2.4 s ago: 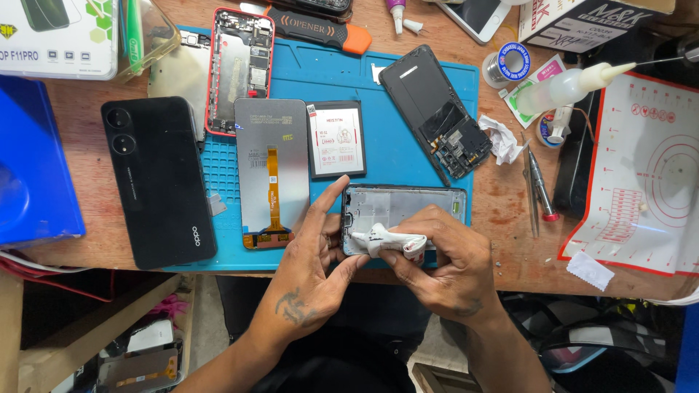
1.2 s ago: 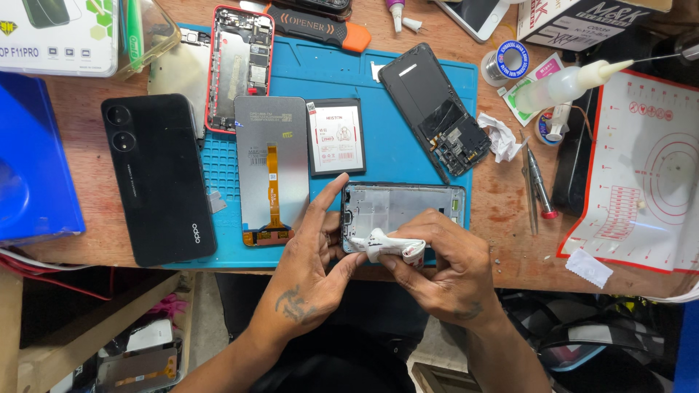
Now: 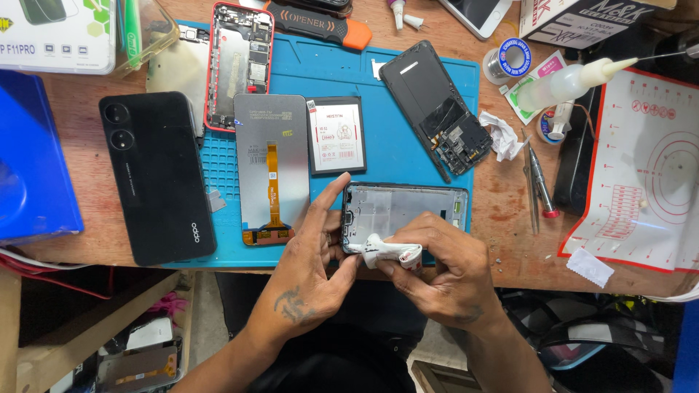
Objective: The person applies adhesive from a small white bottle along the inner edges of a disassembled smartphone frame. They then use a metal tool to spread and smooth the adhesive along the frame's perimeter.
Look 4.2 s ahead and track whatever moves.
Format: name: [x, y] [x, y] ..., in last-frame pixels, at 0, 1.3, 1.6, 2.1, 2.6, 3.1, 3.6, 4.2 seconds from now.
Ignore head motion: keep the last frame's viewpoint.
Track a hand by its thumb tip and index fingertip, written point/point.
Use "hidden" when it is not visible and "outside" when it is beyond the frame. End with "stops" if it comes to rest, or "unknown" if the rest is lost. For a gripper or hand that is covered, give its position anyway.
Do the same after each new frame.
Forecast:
white adhesive tube: [388, 252] [401, 255] [403, 256] [410, 255] [419, 256] [423, 255] [433, 255] [442, 256]
right hand: [379, 264]/[388, 245] [396, 271]/[400, 247] [398, 271]/[404, 247] [405, 272]/[410, 248] [412, 270]/[417, 248] [415, 270]/[422, 249] [424, 270]/[432, 250] [435, 270]/[441, 250]

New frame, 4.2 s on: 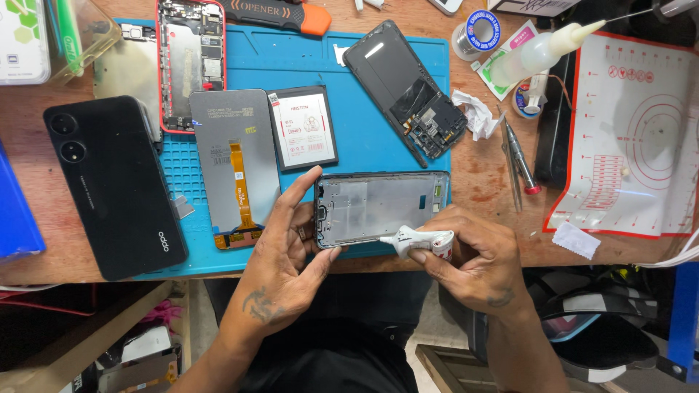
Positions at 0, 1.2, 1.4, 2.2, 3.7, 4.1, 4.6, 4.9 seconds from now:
white adhesive tube: [421, 241] [439, 241] [441, 241] [453, 239] [472, 237] [474, 237] [515, 231] [578, 238]
right hand: [415, 256]/[419, 236] [431, 254]/[436, 233] [433, 254]/[437, 234] [446, 253]/[450, 233] [462, 248]/[468, 233] [465, 249]/[472, 231] [519, 243]/[514, 224] [579, 256]/[564, 225]

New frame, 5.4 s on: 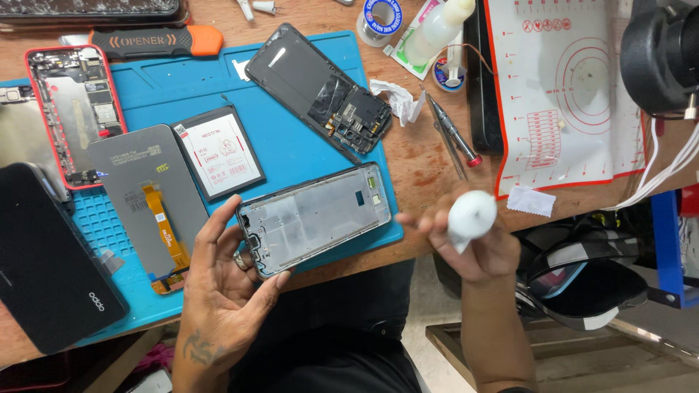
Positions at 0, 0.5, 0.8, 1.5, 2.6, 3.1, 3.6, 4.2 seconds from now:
smartphone frame: [313, 219] [317, 234] [312, 236] [313, 235] [261, 254] [254, 254] [251, 257] [251, 259]
white adhesive tube: [472, 217] [452, 193] [439, 203] [433, 196] [424, 181] stops
metal tweezers: [451, 150] [451, 150] [451, 150] [451, 150] [444, 124] [444, 267] [383, 266] [384, 270]
left hand: [281, 278]/[236, 198] [297, 297]/[238, 221] [311, 307]/[240, 226] [357, 281]/[289, 192] [309, 288]/[233, 217] [298, 285]/[225, 223] [303, 281]/[212, 226] [303, 282]/[220, 222]
right hand: [491, 226]/[456, 208] [452, 211]/[444, 180] [443, 216]/[427, 186] [443, 215]/[424, 189] [458, 160]/[462, 140] [429, 268]/[427, 239] [354, 243]/[367, 248] [355, 247]/[367, 254]

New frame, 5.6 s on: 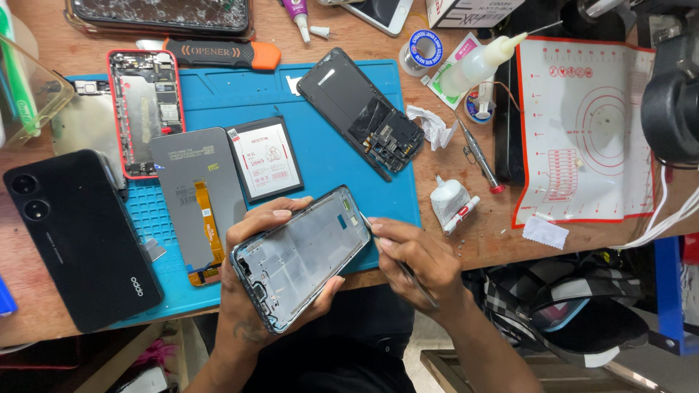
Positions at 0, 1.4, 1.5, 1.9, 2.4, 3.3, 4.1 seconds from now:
smartphone frame: [301, 258] [303, 256] [301, 256] [304, 257] [303, 257] [306, 264] [294, 271]
metal tweezers: [402, 265] [403, 263] [400, 259] [400, 259] [398, 252] [403, 239] [407, 277]
left hand: [342, 280]/[284, 216] [344, 281]/[285, 219] [344, 281]/[285, 219] [344, 281]/[288, 219] [345, 282]/[286, 220] [347, 292]/[292, 227] [341, 294]/[275, 235]
right hand: [376, 243]/[387, 246] [375, 240]/[385, 241] [374, 237]/[384, 237] [375, 237]/[384, 235] [372, 230]/[381, 226] [379, 226]/[391, 223] [386, 257]/[397, 256]

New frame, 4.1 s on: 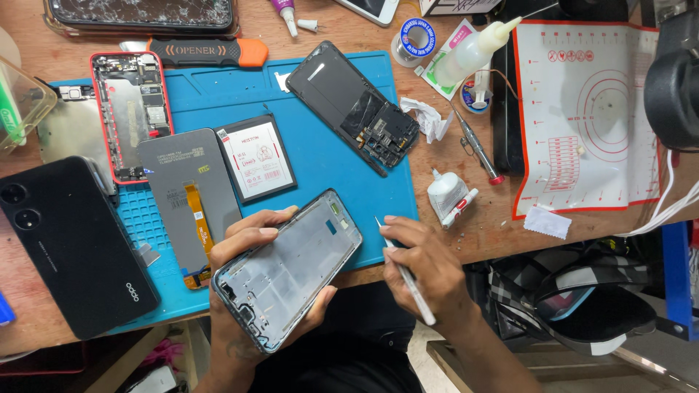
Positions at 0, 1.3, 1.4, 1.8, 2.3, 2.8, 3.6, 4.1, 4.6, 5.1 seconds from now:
smartphone frame: [288, 270] [294, 278] [302, 283] [329, 299] [314, 285] [293, 269] [286, 266] stops
metal tweezers: [405, 272] [410, 287] [412, 287] [412, 288] [398, 292] [397, 281] [393, 266] [380, 240] [382, 242] [393, 247]
left hand: [337, 291]/[268, 234] [341, 303]/[280, 250] [347, 310]/[292, 260] [364, 317]/[328, 285] [361, 306]/[306, 258] [345, 290]/[280, 231] [338, 285]/[272, 226] stops
right hand: [384, 253]/[395, 252] [387, 264]/[384, 256] [389, 262]/[383, 257] [388, 264]/[385, 258] [378, 268]/[377, 259] [371, 262]/[367, 246] [366, 253]/[360, 235] [357, 232]/[347, 211] [357, 232]/[349, 214] [373, 243]/[364, 230]

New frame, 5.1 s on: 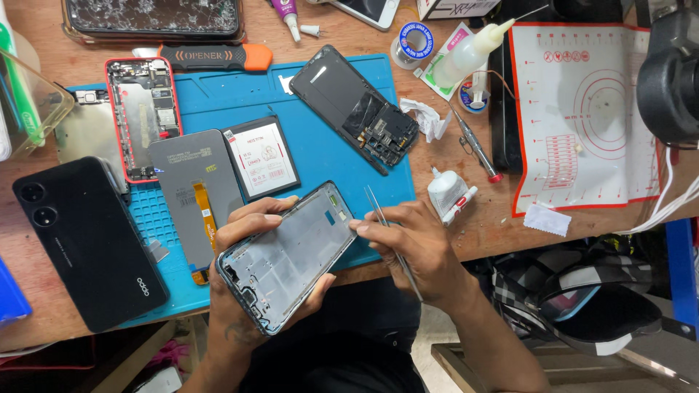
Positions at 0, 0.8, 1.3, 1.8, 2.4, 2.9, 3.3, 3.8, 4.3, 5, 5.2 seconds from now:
smartphone frame: [287, 258] [287, 257] [272, 278] [264, 313] [274, 271] [287, 265] [286, 264] [294, 276] stops
white adhesive tube: [450, 193] [450, 193] [450, 193] [450, 193] [450, 193] [450, 193] [451, 201] [394, 214] [373, 211] stops
metal tweezers: [394, 243] [385, 245] [466, 266] [433, 248] [452, 264] [487, 199] [481, 204] stops
left hand: [336, 279]/[274, 220] [335, 277]/[273, 216] [325, 305]/[251, 225] [323, 354]/[235, 273] [325, 296]/[251, 234] [335, 292]/[263, 223] [326, 291]/[255, 226] [336, 301]/[263, 230] [344, 301]/[268, 232] stops
right hand: [375, 240]/[366, 227] [370, 244]/[360, 231] [438, 246]/[431, 238] [386, 294]/[398, 230] [416, 269]/[423, 257] [488, 208]/[511, 188] [437, 221]/[466, 182] [387, 226]/[396, 207] [366, 221]/[372, 201] stops

